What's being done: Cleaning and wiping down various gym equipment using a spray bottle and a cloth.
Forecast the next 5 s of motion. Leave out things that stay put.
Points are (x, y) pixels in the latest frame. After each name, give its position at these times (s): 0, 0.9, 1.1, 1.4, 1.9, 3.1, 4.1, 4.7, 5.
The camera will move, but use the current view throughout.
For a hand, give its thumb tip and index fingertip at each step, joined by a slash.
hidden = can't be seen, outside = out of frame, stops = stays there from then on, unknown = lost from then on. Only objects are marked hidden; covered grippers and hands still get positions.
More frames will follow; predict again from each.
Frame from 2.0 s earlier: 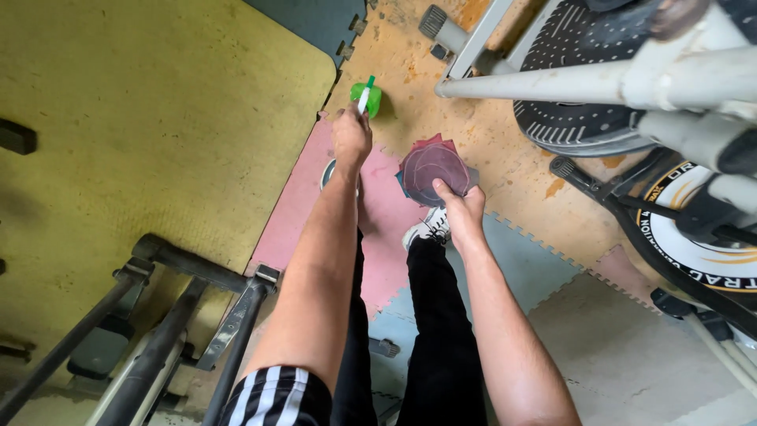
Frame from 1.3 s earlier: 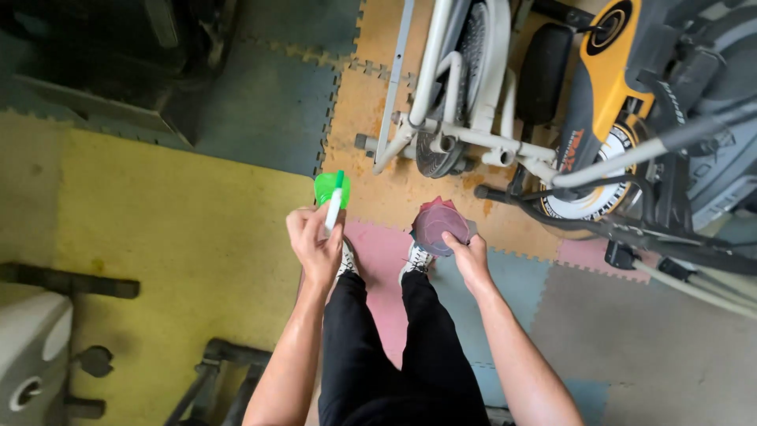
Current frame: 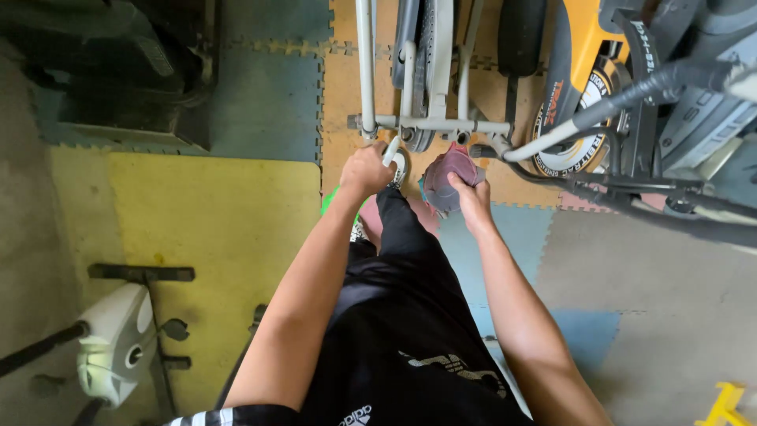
green spray bottle with white trigger head: (352, 189) (364, 154) (360, 156) (359, 158) (351, 155) (316, 139) (256, 78) (197, 45) (193, 53)
maroon and pink layered cleaning cloth: (448, 179) (422, 92) (412, 79) (400, 83) (394, 89) (389, 134) (343, 71) (311, 84) (301, 68)
left hand: (393, 162)/(386, 155) (385, 138)/(379, 112) (380, 139)/(371, 116) (376, 135)/(366, 112) (361, 125)/(354, 120) (342, 114)/(343, 97) (285, 71)/(306, 46) (227, 68)/(258, 43) (228, 76)/(256, 52)
right hand: (452, 173)/(455, 162) (397, 117)/(392, 89) (386, 106)/(378, 104) (395, 116)/(390, 104) (405, 96)/(392, 86) (375, 146)/(392, 129) (328, 66)/(344, 60) (299, 83)/(313, 78) (262, 49)/(293, 50)

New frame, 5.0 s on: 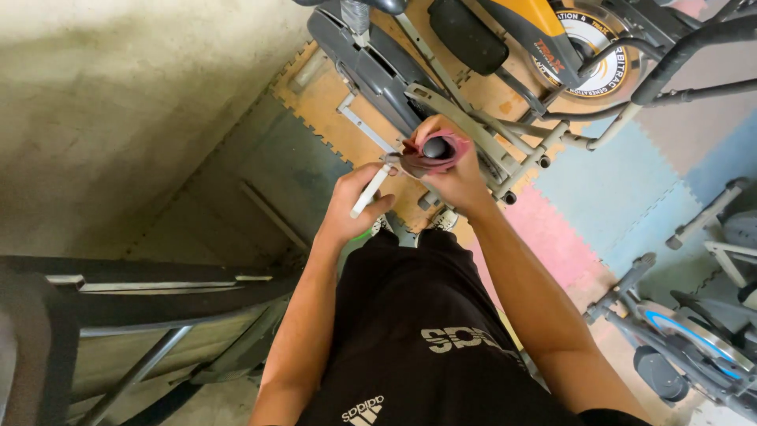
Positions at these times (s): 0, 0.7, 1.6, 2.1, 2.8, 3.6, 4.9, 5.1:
green spray bottle with white trigger head: (365, 207) (370, 205) (384, 205) (411, 203) (395, 220) (401, 202) (408, 213) (406, 216)
maroon and pink layered cleaning cloth: (433, 154) (442, 146) (431, 168) (427, 145) (464, 161) (463, 166) (445, 181) (445, 181)
left hand: (390, 200)/(392, 173) (399, 201)/(400, 171) (407, 205)/(410, 176) (424, 195)/(427, 169) (405, 210)/(411, 198) (412, 198)/(418, 182) (415, 207)/(417, 194) (415, 210)/(415, 197)
right hand: (403, 167)/(421, 149) (442, 155)/(420, 140) (417, 175)/(430, 158) (419, 158)/(425, 135) (455, 167)/(457, 145) (455, 179)/(469, 160) (436, 179)/(443, 172) (435, 183)/(446, 177)

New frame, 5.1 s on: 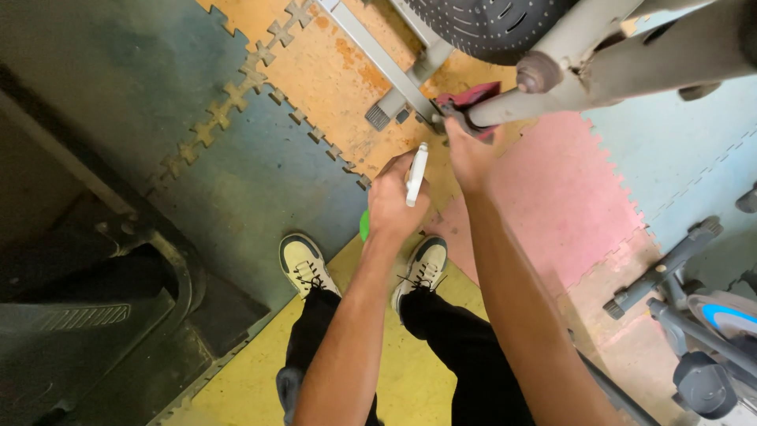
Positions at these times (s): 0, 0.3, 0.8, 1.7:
green spray bottle with white trigger head: (399, 195) (406, 199) (364, 200) (330, 168)
maroon and pink layered cleaning cloth: (471, 109) (465, 135) (377, 110) (381, 76)
left hand: (417, 181)/(415, 150) (420, 180)/(415, 153) (368, 176)/(363, 150) (352, 149)/(349, 130)
right hand: (451, 114)/(472, 100) (453, 134)/(465, 117) (388, 115)/(378, 90) (372, 87)/(397, 70)

